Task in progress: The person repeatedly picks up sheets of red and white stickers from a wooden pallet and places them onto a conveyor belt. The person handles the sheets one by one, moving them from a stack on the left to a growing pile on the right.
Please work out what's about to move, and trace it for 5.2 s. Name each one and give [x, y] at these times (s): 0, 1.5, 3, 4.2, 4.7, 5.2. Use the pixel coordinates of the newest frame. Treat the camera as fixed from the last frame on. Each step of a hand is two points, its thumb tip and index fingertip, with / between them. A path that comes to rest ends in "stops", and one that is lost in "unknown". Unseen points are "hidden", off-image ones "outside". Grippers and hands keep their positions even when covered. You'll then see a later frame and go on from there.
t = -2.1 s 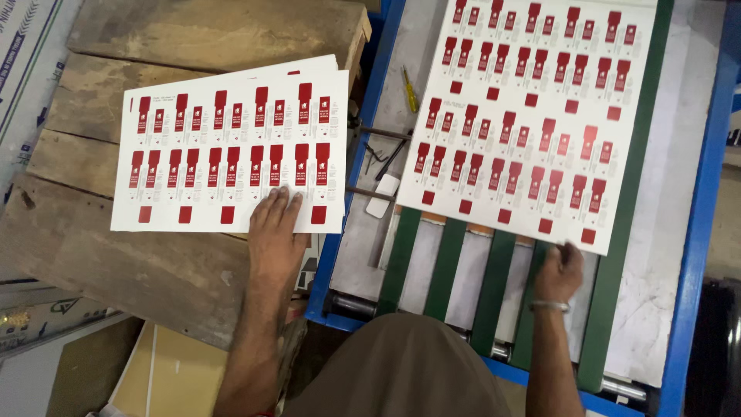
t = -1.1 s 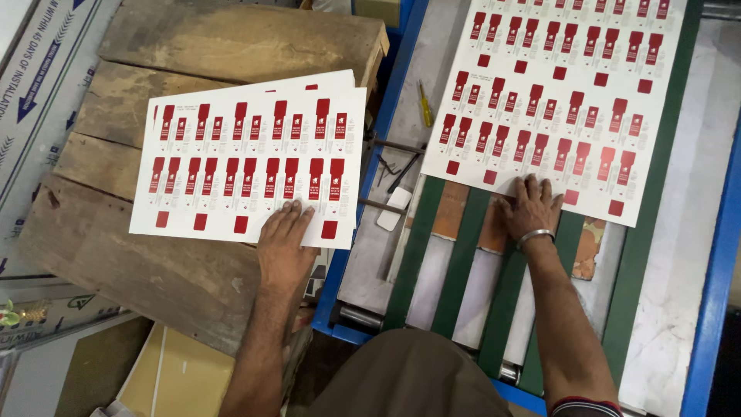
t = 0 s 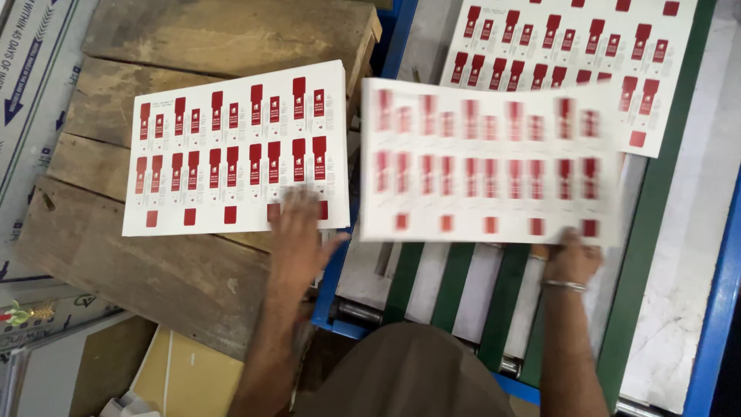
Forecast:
red and white sticker sheet: [486, 162] [557, 128] outside stops
red and white sticker sheet: [235, 153] [235, 153] [539, 168] outside stops
red and white sticker sheet: hidden hidden [235, 155] [450, 173] [587, 174] [545, 179]
red and white sticker sheet: hidden hidden hidden [240, 146] [255, 150] [250, 156]
left hand: [342, 233]/[315, 195] [315, 240]/[304, 205] [312, 224]/[306, 200] [382, 229]/[361, 185] [325, 227]/[322, 194] [334, 217]/[324, 195]
right hand: [569, 231]/[580, 219] [602, 196]/[603, 184] [594, 239]/[602, 230] [528, 216]/[535, 203] [619, 254]/[637, 241] [606, 256]/[609, 253]

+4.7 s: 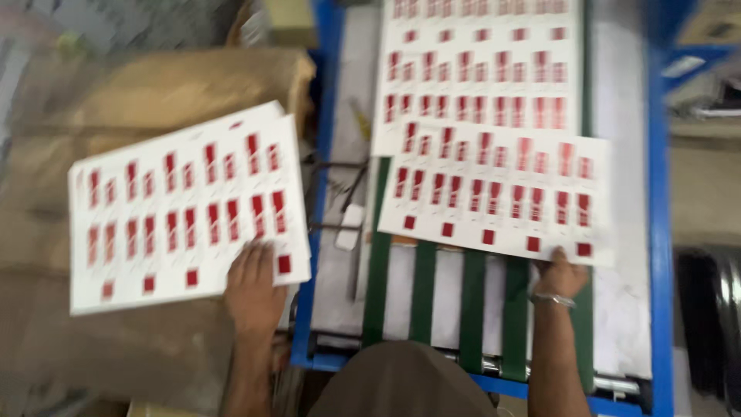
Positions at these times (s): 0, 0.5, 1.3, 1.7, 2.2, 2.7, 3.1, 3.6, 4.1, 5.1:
red and white sticker sheet: [496, 191] [464, 200] [470, 80] stops
red and white sticker sheet: [188, 218] [179, 225] [186, 210] [296, 224] [502, 179] [487, 206] [473, 197] [476, 174] [487, 58] [487, 58]
red and white sticker sheet: hidden hidden hidden [192, 209] [192, 209] [192, 209] [192, 209] [185, 209] [207, 203] [493, 194]
left hand: [277, 278]/[268, 246] [283, 267]/[270, 247] [251, 268]/[248, 241] [376, 280]/[365, 242] [297, 260]/[281, 229] [293, 269]/[279, 240] [293, 267]/[277, 243] [292, 277]/[279, 245] [277, 255]/[272, 226] [311, 248]/[293, 226]
right hand: [556, 248]/[569, 233] [547, 252]/[550, 248] [526, 241]/[529, 241] [386, 258]/[382, 242] [574, 242]/[590, 233] [558, 261]/[565, 251] [545, 247]/[552, 239] [544, 224]/[546, 215] [454, 238]/[452, 227] [566, 253]/[573, 242]

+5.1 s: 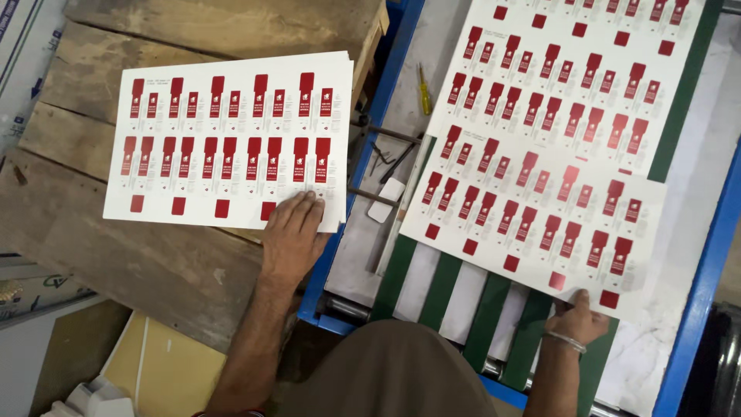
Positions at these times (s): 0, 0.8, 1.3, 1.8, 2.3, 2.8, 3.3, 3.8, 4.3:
red and white sticker sheet: [533, 218] [565, 91] stops
red and white sticker sheet: [228, 145] [235, 149] [374, 202] [561, 220] [530, 235] [520, 223] [524, 196] [537, 164] [537, 164]
red and white sticker sheet: hidden hidden [236, 150] [236, 150] [236, 150] [236, 150] [236, 150] [234, 153] [344, 171]
left hand: [330, 226]/[318, 200] [309, 235]/[314, 201] [424, 260]/[431, 224] [349, 210]/[333, 172] [323, 216]/[308, 186] [330, 216]/[318, 191] [329, 230]/[321, 197] [315, 240]/[317, 207] [405, 264]/[405, 229]
right hand: [584, 290]/[594, 281] [572, 277]/[566, 272] [432, 255]/[427, 237] [597, 274]/[612, 266] [571, 289]/[578, 273] [569, 276]/[575, 264] [583, 263]/[577, 260] [575, 251]/[571, 250] [421, 251]/[419, 229]

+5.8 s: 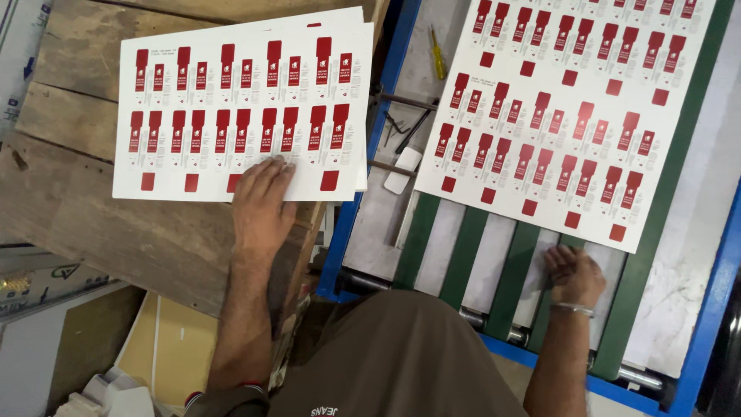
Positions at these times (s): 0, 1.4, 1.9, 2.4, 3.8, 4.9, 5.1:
red and white sticker sheet: [240, 116] [536, 196] [528, 181] [536, 42] stops
red and white sticker sheet: hidden [243, 114] [243, 114] [236, 113] [534, 188] [529, 145] [529, 145]
left hand: [291, 196]/[289, 167] [330, 191]/[321, 163] [328, 197]/[321, 167] [298, 193]/[299, 162] [322, 184]/[321, 162] [313, 203]/[307, 170] [297, 192]/[299, 161]
right hand: [585, 250]/[577, 248] [592, 277]/[602, 267] [592, 254]/[597, 244] [573, 260]/[569, 258] [603, 269]/[620, 254] [600, 267]/[589, 263] [554, 250]/[552, 248]

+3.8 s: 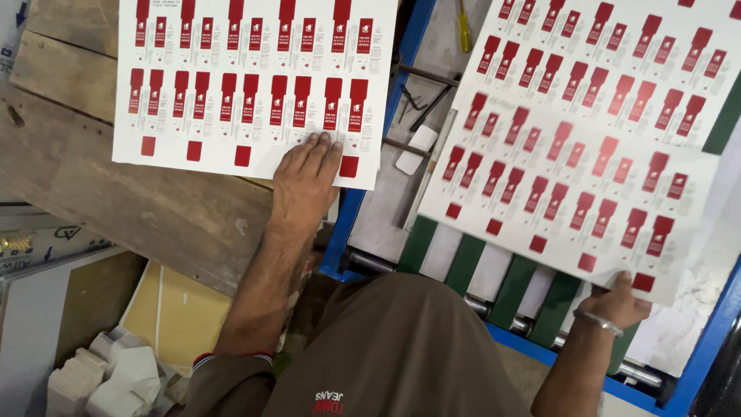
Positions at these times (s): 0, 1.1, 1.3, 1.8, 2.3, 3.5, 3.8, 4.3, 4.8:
red and white sticker sheet: [567, 191] [577, 152] [577, 152] [577, 152] [577, 152] [577, 152] [577, 152] hidden hidden
red and white sticker sheet: [249, 83] [253, 90] [254, 86] [383, 129] [579, 170] [567, 154] stops
red and white sticker sheet: hidden hidden hidden [194, 77] [194, 77] [255, 74] [311, 87] [471, 146] [576, 192]
left hand: [336, 166]/[336, 143] [326, 185]/[321, 150] [309, 173]/[313, 141] [436, 236]/[432, 191] [351, 172]/[333, 128] [309, 166]/[313, 137] [362, 185]/[371, 153] [397, 198]/[380, 148] [352, 158]/[343, 128]
right hand: [622, 273]/[642, 258] [619, 269]/[607, 263] [572, 249]/[570, 246] [476, 210]/[479, 188] [640, 255]/[658, 239] [598, 268]/[593, 264] [522, 233]/[517, 217] [563, 225]/[586, 203] [638, 286]/[649, 287]

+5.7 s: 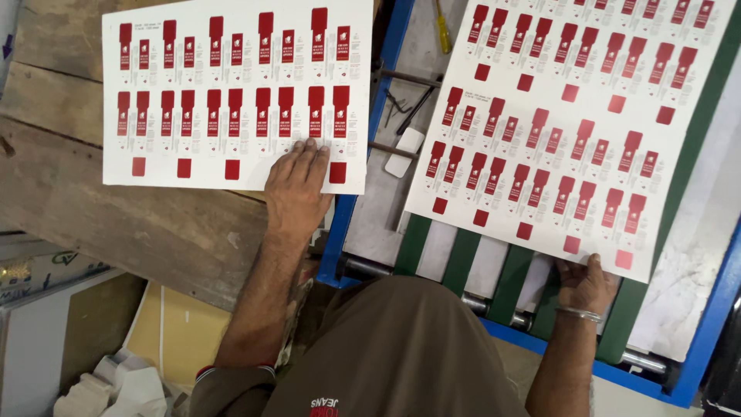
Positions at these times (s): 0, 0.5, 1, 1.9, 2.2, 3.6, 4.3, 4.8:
red and white sticker sheet: [542, 176] [663, 140] [663, 140] [663, 140] [663, 140] hidden hidden hidden
red and white sticker sheet: [235, 98] [251, 78] [366, 114] [575, 188] [559, 189] [604, 43] stops
red and white sticker sheet: hidden hidden [242, 88] [242, 88] [242, 88] [443, 159] [572, 192] [600, 182]
left hand: [333, 175]/[323, 146] [319, 169]/[313, 134] [421, 207]/[433, 169] [335, 178]/[331, 146] [333, 181]/[328, 150] [385, 211]/[386, 146] [350, 174]/[338, 130] [350, 170]/[335, 134]
right hand: [596, 255]/[601, 242] [588, 239]/[586, 232] [429, 204]/[426, 181] [627, 267]/[645, 251] [617, 269]/[629, 258] [581, 216]/[610, 186] [615, 263]/[634, 247] [606, 244]/[626, 226]

